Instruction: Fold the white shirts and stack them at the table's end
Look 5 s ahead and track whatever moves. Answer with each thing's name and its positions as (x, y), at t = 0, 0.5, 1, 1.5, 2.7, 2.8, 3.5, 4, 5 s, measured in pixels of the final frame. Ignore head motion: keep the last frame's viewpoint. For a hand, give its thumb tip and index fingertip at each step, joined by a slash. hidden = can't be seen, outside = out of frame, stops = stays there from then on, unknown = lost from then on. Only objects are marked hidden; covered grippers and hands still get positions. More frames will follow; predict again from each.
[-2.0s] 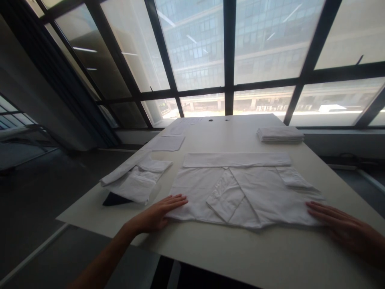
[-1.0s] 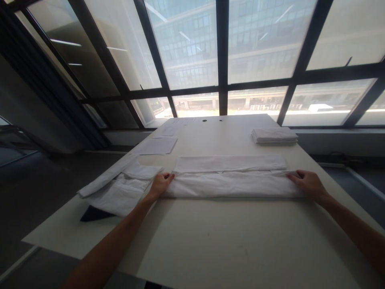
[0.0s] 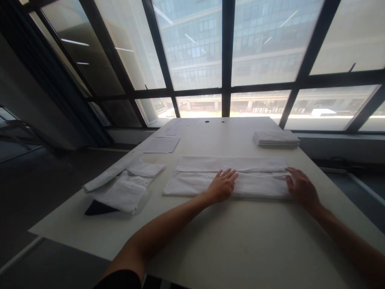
left hand: (235, 183)/(238, 174) (241, 185)/(243, 174) (239, 185)/(243, 175) (227, 184)/(225, 172) (234, 168)/(233, 160) (234, 168)/(233, 160) (188, 163)/(186, 158) (223, 163)/(220, 157) (259, 176)/(256, 167)
right hand: (288, 177)/(284, 169) (250, 178)/(248, 168) (264, 170)/(267, 163) (273, 170)/(277, 163) (248, 165)/(250, 158) (254, 164)/(257, 158) (265, 164)/(269, 159) (287, 161)/(288, 163) (283, 163)/(276, 160)

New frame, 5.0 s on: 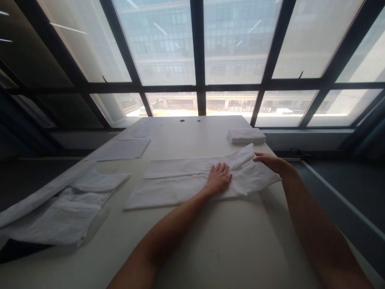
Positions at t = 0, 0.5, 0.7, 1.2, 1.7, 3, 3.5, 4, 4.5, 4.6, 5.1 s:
white shirt: (203, 177) (194, 178) (192, 178) (189, 178) stops
left hand: (232, 175)/(229, 166) (212, 155)/(219, 157) (211, 156)/(212, 155) (208, 157)/(203, 150) (206, 156)/(206, 149) (198, 153)/(200, 155) (199, 156)/(202, 156) (209, 158)/(212, 152) (213, 161)/(214, 156) stops
right hand: (252, 161)/(246, 158) (224, 162)/(221, 157) (231, 159)/(227, 156) (219, 170)/(219, 162) (204, 187)/(209, 171) (216, 165)/(214, 159) (214, 154)/(214, 155) (217, 154)/(216, 152) (211, 188)/(213, 175) (210, 193)/(212, 179) (219, 160)/(222, 155)

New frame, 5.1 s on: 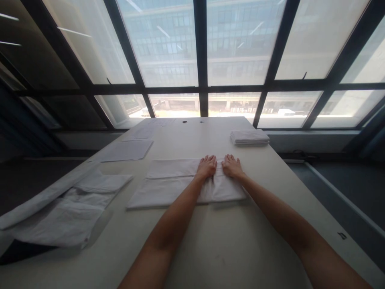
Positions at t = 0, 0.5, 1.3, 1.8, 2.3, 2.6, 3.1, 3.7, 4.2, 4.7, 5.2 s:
white shirt: (191, 181) (191, 181) (191, 181) (191, 181) (191, 181) (191, 181) (191, 181) (187, 185) (183, 185) (203, 181) (206, 179)
left hand: (216, 162)/(216, 157) (216, 162)/(215, 157) (220, 164)/(221, 160) (213, 162)/(210, 156) (185, 168)/(183, 162) (171, 170)/(170, 163) (162, 172)/(159, 166) (145, 191)/(140, 191) (149, 187)/(151, 180) (196, 179)/(197, 165) (198, 186)/(198, 175)
right hand: (223, 162)/(225, 156) (217, 176)/(219, 167) (216, 186)/(214, 177) (216, 188)/(214, 176) (216, 188)/(214, 176) (216, 188)/(215, 177) (216, 188)/(215, 176) (213, 178)/(211, 171) stops

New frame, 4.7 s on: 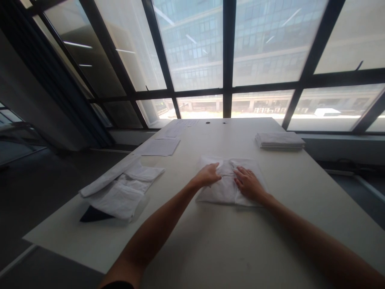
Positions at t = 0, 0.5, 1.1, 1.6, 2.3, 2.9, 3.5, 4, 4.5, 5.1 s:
left hand: (220, 177)/(220, 164) (221, 184)/(221, 174) (213, 176)/(214, 164) (214, 196)/(219, 183) (215, 188)/(219, 177) (223, 200)/(229, 190) (227, 201)/(233, 191) (230, 199)/(233, 190) (208, 156)/(207, 153) (215, 156)/(215, 156)
right hand: (236, 179)/(233, 171) (236, 179)/(233, 171) (213, 156)/(214, 161) (213, 156)/(215, 154) (215, 155)/(217, 154) (226, 163)/(226, 161) (229, 163)/(229, 160) (230, 182)/(227, 176) (227, 200)/(220, 192) (228, 202)/(216, 193)

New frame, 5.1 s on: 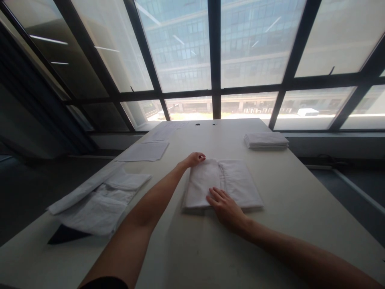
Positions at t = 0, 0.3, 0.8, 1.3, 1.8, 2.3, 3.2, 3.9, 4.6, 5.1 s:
white shirt: (221, 184) (220, 185) (216, 186) (218, 185) (218, 185) (218, 185) (219, 186) (219, 184) (209, 197) (212, 198)
left hand: (205, 159)/(205, 159) (199, 165)/(198, 164) (188, 182)/(190, 173) (202, 185)/(202, 174) (217, 176)/(215, 167) (204, 169)/(201, 163) (229, 191)/(225, 174) (214, 179)/(207, 170) (194, 169)/(196, 170) (191, 184)/(197, 167)
right hand: (218, 206)/(205, 198) (226, 206)/(211, 203) (237, 194)/(225, 198) (207, 224)/(207, 201) (220, 190)/(221, 177) (234, 205)/(228, 193) (245, 158)/(245, 162) (235, 168)/(235, 169) (235, 201)/(222, 193) (240, 196)/(226, 188)

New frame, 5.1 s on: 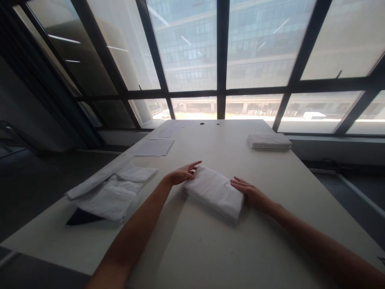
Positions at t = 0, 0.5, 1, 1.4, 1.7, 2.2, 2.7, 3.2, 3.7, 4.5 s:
left hand: (195, 179)/(201, 163) (224, 186)/(228, 175) (201, 177)/(199, 169) (195, 171)/(196, 172) (194, 172)/(190, 181) (197, 173)/(190, 180) (193, 172)/(192, 175) (219, 190)/(221, 177) stops
right hand: (242, 193)/(229, 184) (222, 186)/(221, 174) (234, 184)/(238, 176) (247, 181)/(248, 190) (245, 177)/(245, 181) (241, 176)/(243, 182) (244, 174)/(245, 175) (220, 187)/(219, 176) (230, 179)/(233, 170) (243, 176)/(243, 180)

